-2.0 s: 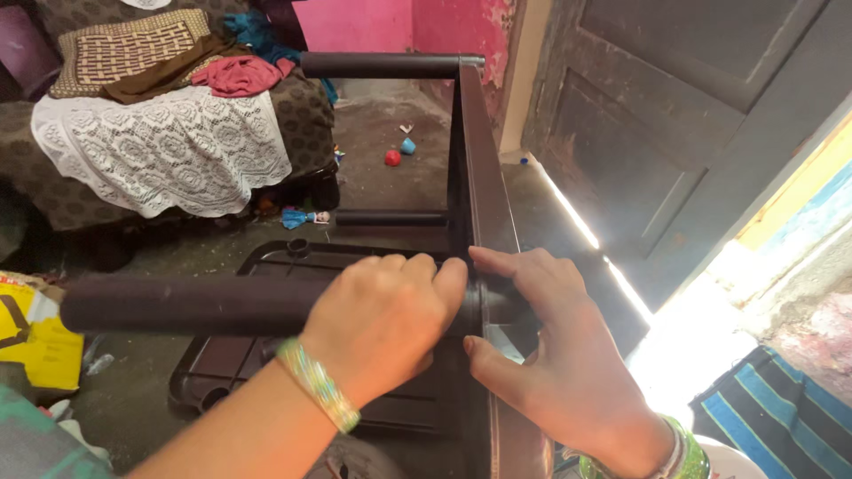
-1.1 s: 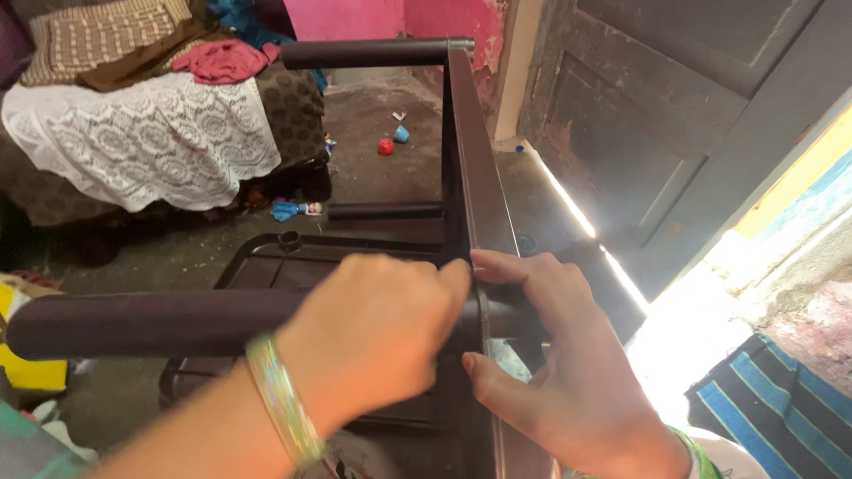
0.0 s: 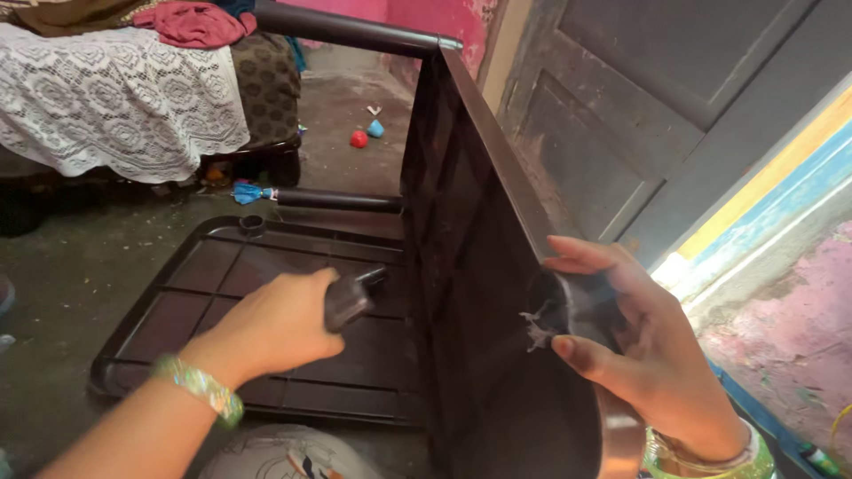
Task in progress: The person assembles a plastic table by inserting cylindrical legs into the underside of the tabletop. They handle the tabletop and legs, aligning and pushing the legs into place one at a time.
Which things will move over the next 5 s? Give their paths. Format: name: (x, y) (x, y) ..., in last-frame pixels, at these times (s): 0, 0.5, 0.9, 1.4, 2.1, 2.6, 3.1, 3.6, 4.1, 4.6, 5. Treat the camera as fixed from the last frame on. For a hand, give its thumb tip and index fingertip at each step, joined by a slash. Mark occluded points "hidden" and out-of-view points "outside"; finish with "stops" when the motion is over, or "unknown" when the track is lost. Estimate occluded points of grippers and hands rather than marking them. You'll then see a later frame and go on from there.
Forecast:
dark brown plastic tabletop: (486, 266) (490, 241) (495, 235) (496, 241) (481, 248) (477, 251) (474, 232) (483, 225) (492, 222) (489, 238) (478, 254)
dark brown cylindrical table leg: (286, 339) (277, 394) (342, 395) (342, 395) (342, 395) (342, 395) (342, 395) (342, 395) (342, 395) hidden hidden
scrap of clear plastic wrap: (537, 329) (537, 329) (537, 329) (612, 321) (259, 290) (135, 384) hidden hidden hidden hidden hidden
left hand: (329, 345)/(329, 301) (354, 373)/(329, 346) (467, 318)/(446, 280) (648, 354)/(610, 327) (279, 309)/(283, 310) (147, 336)/(171, 322) (586, 369)/(566, 311) (528, 318)/(537, 293) (561, 323)/(575, 254) (509, 186)/(503, 175) (501, 164)/(501, 147)
right hand: (557, 349)/(560, 250) (612, 312)/(595, 264) (704, 264)/(659, 277) (725, 262)/(681, 277) (705, 274)/(672, 295) (681, 262)/(648, 283) (674, 279)/(636, 286) (625, 280)/(594, 289) (609, 288)/(581, 285) (562, 361)/(546, 307) (585, 350)/(585, 302)

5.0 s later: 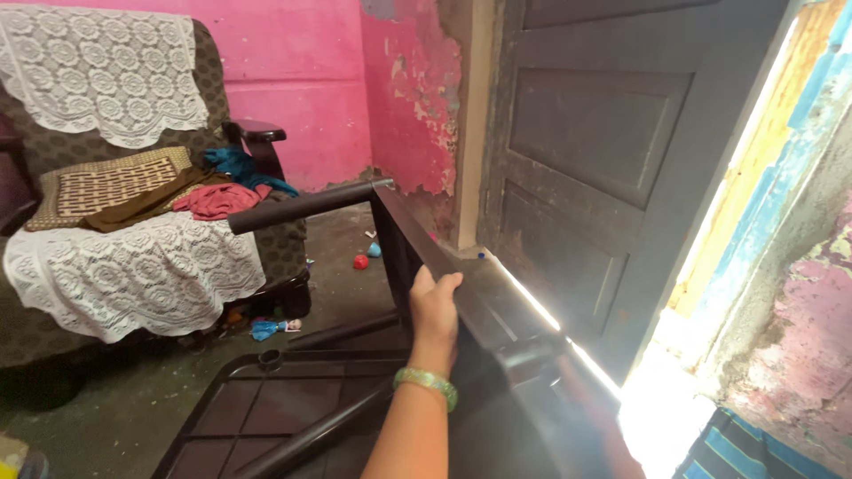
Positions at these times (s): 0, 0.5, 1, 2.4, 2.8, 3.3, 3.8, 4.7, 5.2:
dark brown plastic tabletop: (459, 346) (549, 314) (469, 345) (442, 378) (393, 383) (395, 365) (416, 372) (418, 366) (372, 369)
dark brown cylindrical table leg: (301, 208) (301, 208) (301, 208) (35, 376) (12, 378) (18, 362) (60, 334) (78, 365) (117, 401)
left hand: (458, 274)/(457, 262) (555, 207)/(502, 199) (523, 237)/(461, 245) (140, 315)/(136, 271) (178, 296)/(190, 251) (157, 297)/(157, 270) (165, 302)/(157, 273) (179, 296)/(167, 275) (146, 370)/(135, 373)
right hand: (571, 418)/(563, 373) (772, 370)/outside (774, 328)/(779, 304) (565, 302)/(555, 235) (252, 300)/(255, 239) (260, 268)/(261, 268) (252, 266)/(253, 269) (279, 264)/(281, 265) (281, 293)/(295, 263)

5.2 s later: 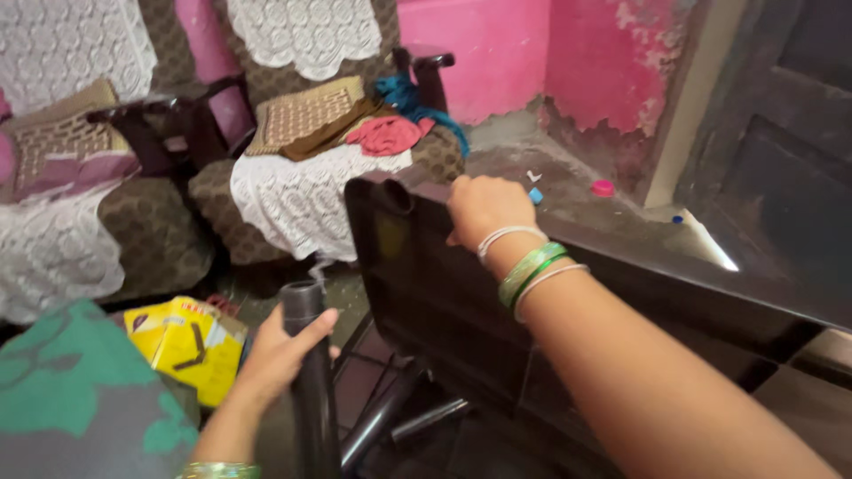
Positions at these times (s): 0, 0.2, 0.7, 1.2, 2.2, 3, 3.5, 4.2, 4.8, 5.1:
dark brown plastic tabletop: (559, 346) (555, 342) (543, 336) (544, 331) (548, 313) (582, 324) (609, 332) (606, 330) (608, 333) (609, 340)
dark brown cylindrical table leg: (313, 392) (270, 415) (221, 472) outside outside stops
dark brown cylindrical table leg: (377, 419) (377, 419) (377, 419) (377, 419) (369, 424) (374, 441) (387, 453) (387, 448) (385, 456) (399, 439)
left hand: (334, 312)/(324, 310) (364, 319)/(339, 295) (316, 360)/(284, 329) (341, 406)/(314, 389) (383, 451)/(377, 406) outside/(368, 458) (402, 447)/(403, 408) (399, 472)/(396, 449) (416, 419)/(412, 397) (420, 439)/(414, 413)
right hand: (455, 242)/(470, 208) (455, 244)/(473, 206) (450, 240)/(467, 201) (449, 241)/(465, 200) (463, 241)/(477, 193) (499, 233)/(532, 196) (526, 236)/(554, 189) (525, 239)/(561, 202) (524, 242)/(550, 190) (525, 246)/(552, 205)

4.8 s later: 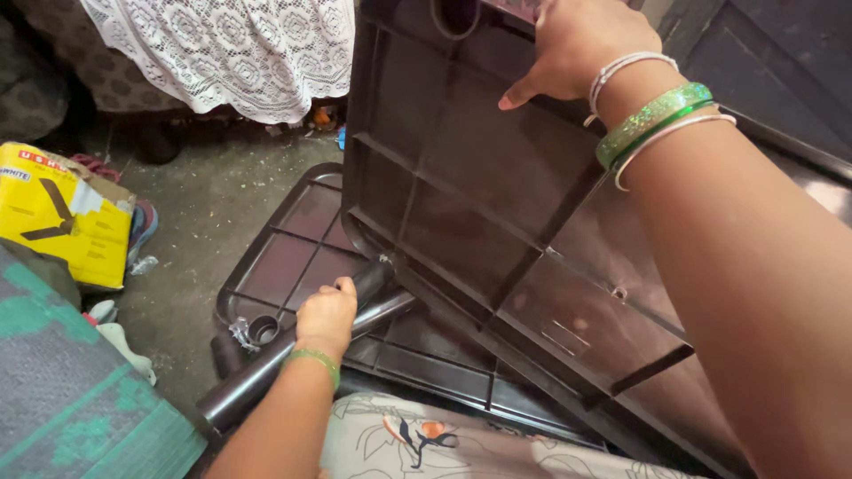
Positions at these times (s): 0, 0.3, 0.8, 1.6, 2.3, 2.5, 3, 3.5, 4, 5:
dark brown plastic tabletop: (579, 233) (579, 240) (602, 255) (636, 287) (599, 329) (589, 341) (571, 371) (661, 424) (425, 361) (749, 280)
dark brown cylindrical table leg: (300, 346) (315, 331) (314, 373) (291, 381) (373, 288) (379, 273) (423, 153) outside hidden (552, 53)
left hand: (337, 307)/(334, 284) (341, 328)/(335, 301) (342, 369)/(338, 364) (362, 375)/(383, 340) (352, 325)/(363, 300) (394, 348)/(374, 282) (411, 253)/(397, 214) outside unknown
right hand: (509, 107)/(555, 41) (508, 114)/(552, 63) (527, 115)/(573, 41) (495, 306)/(492, 235) (452, 388)/(439, 366) (473, 409)/(460, 385) (479, 409)/(467, 366) (530, 403)/(537, 331) (489, 321)/(438, 250) (774, 106)/(726, 41)

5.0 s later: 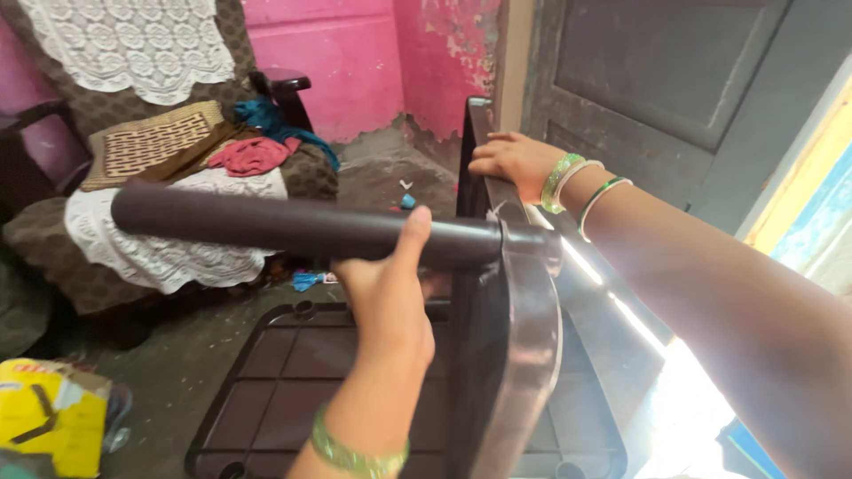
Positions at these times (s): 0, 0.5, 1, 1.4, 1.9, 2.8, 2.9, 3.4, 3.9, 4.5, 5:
dark brown plastic tabletop: (499, 286) (513, 264) (531, 289) (493, 281) (486, 285) (495, 284) (491, 279) (494, 282) (489, 279) (499, 291) (484, 292)
dark brown cylindrical table leg: (306, 229) (323, 335) (361, 247) (302, 317) (308, 376) (323, 384) (311, 381) (311, 364) (315, 369) (311, 409) (399, 380)
scrap of clear plastic wrap: (495, 220) (495, 220) (495, 220) (495, 220) (495, 220) (495, 220) (495, 220) (495, 220) (495, 220) (383, 336) (389, 345)
left hand: (422, 217)/(362, 214) (443, 335)/(410, 312) (434, 312)/(458, 243) (362, 319)/(367, 304) (359, 415)/(384, 360) (420, 429)/(428, 417) (444, 415)/(453, 354) (436, 402)/(435, 359) (474, 401)/(478, 324) (378, 391)/(393, 367) (432, 357)/(399, 314)
right hand: (508, 196)/(468, 173) (513, 193)/(470, 172) (461, 243)/(432, 209) (457, 356)/(446, 285) (467, 393)/(436, 305) (472, 407)/(451, 290) (469, 413)/(453, 288) (467, 423)/(467, 266) (471, 427)/(467, 260) (496, 410)/(488, 272) (475, 422)/(457, 296)

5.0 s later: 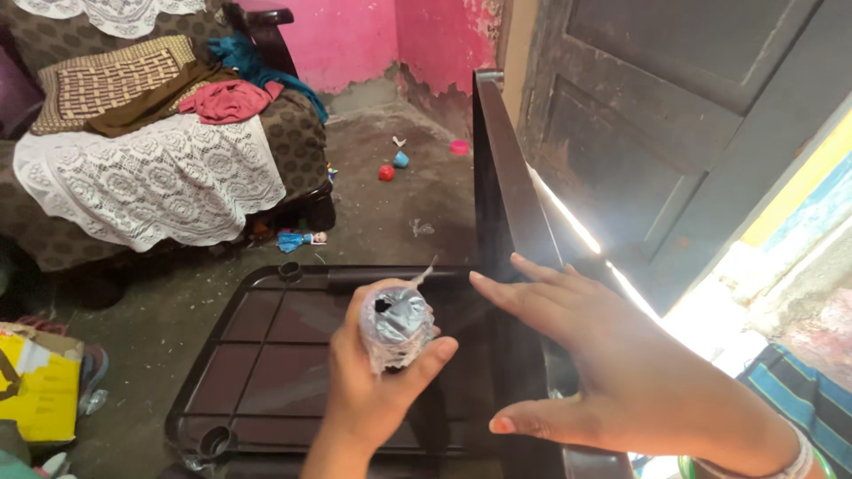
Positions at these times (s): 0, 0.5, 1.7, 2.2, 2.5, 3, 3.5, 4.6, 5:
dark brown plastic tabletop: (519, 273) (498, 299) (479, 306) (537, 295) (544, 292) (536, 297) (513, 263) (460, 278) (482, 265)
dark brown cylindrical table leg: (413, 373) (422, 428) (409, 421) (374, 414) (339, 388) (317, 383) (368, 369) stops
scrap of clear plastic wrap: (397, 323) (415, 373) (336, 381) (353, 383) (353, 383) (353, 383) (353, 383) hidden hidden
left hand: (451, 345)/(411, 293) (456, 364)/(424, 350) (369, 358)/(351, 367) (336, 368)/(324, 384) (264, 389)/(288, 406) (256, 402)/(273, 411) (501, 381)/(459, 281) (427, 399)/(391, 297) (486, 404)/(455, 309)
right hand: (503, 428)/(485, 276) (498, 416)/(479, 275) (504, 349)/(468, 277) (589, 303)/(569, 256) (600, 289)/(580, 258) (599, 284)/(568, 258) (555, 339)/(533, 263) (488, 309)/(481, 277) (518, 252)/(477, 219)

